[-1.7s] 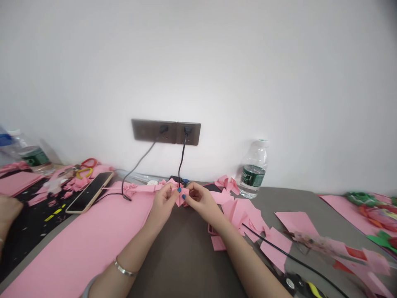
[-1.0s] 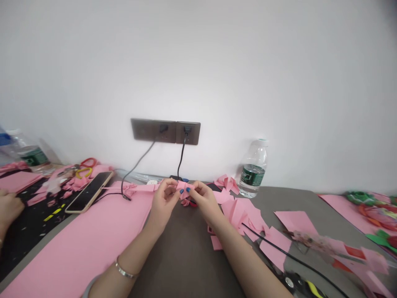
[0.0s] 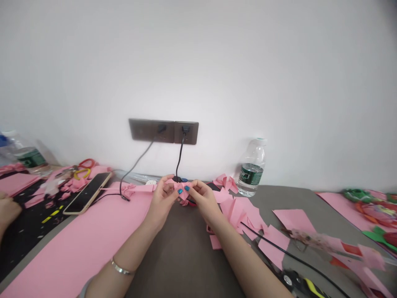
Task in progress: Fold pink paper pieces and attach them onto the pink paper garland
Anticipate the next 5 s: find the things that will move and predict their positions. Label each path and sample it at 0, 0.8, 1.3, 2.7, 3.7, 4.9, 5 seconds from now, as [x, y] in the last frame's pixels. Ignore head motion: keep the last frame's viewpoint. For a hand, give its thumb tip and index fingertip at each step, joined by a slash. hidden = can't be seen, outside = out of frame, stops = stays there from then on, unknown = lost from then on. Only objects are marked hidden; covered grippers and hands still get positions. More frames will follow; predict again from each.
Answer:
left hand: [182, 188]/[177, 179] [186, 192]/[176, 189] [187, 196]/[182, 191] [182, 189]/[178, 187] [182, 188]/[180, 185] [181, 187]/[181, 189] [184, 191]/[184, 187]

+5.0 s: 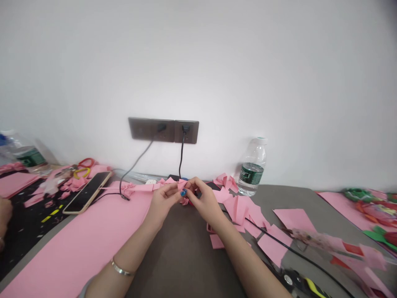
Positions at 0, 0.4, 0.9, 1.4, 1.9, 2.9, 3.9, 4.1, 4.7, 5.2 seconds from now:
left hand: [184, 190]/[184, 186] [186, 191]/[184, 192] [184, 190]/[185, 185] [181, 187]/[180, 187] [185, 189]/[183, 188] [181, 188]/[181, 188] [183, 193]/[183, 194] [184, 192]/[183, 196] [183, 189]/[183, 189] [181, 187]/[182, 187]
right hand: [188, 190]/[187, 191] [188, 192]/[188, 192] [186, 187]/[187, 190] [183, 188]/[188, 193] [184, 187]/[185, 192] [186, 186]/[189, 190] [187, 190]/[190, 190] [187, 189]/[189, 189] [187, 187]/[182, 188] [192, 192]/[179, 189]

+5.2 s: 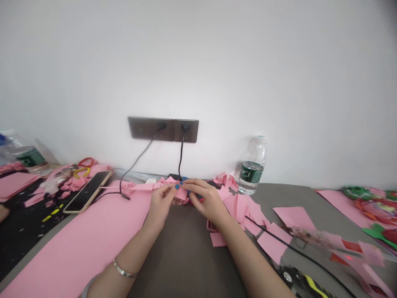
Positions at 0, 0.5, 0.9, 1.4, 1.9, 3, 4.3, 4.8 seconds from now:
left hand: [181, 186]/[182, 186] [181, 186]/[182, 185] [180, 187]/[182, 185] [180, 186]/[180, 187] [180, 188]/[180, 188] [187, 193]/[186, 196] [184, 188]/[184, 189] [184, 189]/[186, 189]
right hand: [192, 191]/[179, 188] [188, 189]/[182, 190] [187, 191]/[181, 195] [187, 189]/[183, 194] [186, 187]/[186, 191] [185, 191]/[186, 190] [191, 188]/[183, 189] [186, 187]/[187, 189]

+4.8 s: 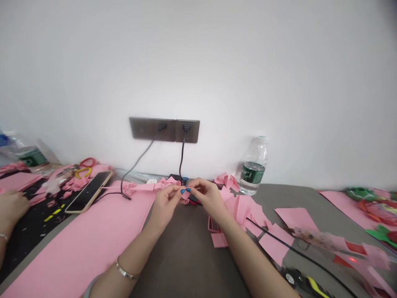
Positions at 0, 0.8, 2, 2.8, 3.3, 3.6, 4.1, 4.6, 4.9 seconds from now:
small folded pink paper piece: [185, 193] [186, 192] [186, 187] [184, 187] [183, 185] [183, 186] [185, 185] [186, 185] [184, 188]
left hand: [185, 189]/[187, 189] [186, 192]/[186, 195] [185, 193]/[186, 189] [186, 192]/[183, 189] [185, 190]/[179, 189] [184, 191]/[178, 194] [181, 189]/[185, 185] [181, 189]/[183, 182] [183, 190]/[182, 186]

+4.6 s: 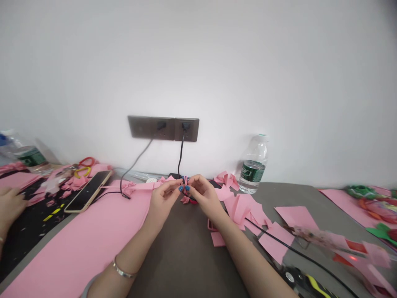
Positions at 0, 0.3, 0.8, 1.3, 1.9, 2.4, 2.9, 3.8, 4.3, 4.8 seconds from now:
right hand: [186, 186]/[189, 186] [183, 191]/[187, 190] [184, 191]/[188, 190] [184, 191]/[189, 191] [184, 194]/[186, 192] [184, 192]/[185, 191] [184, 190]/[181, 189] [184, 192]/[186, 188] [185, 191]/[182, 187] [184, 191]/[180, 185]

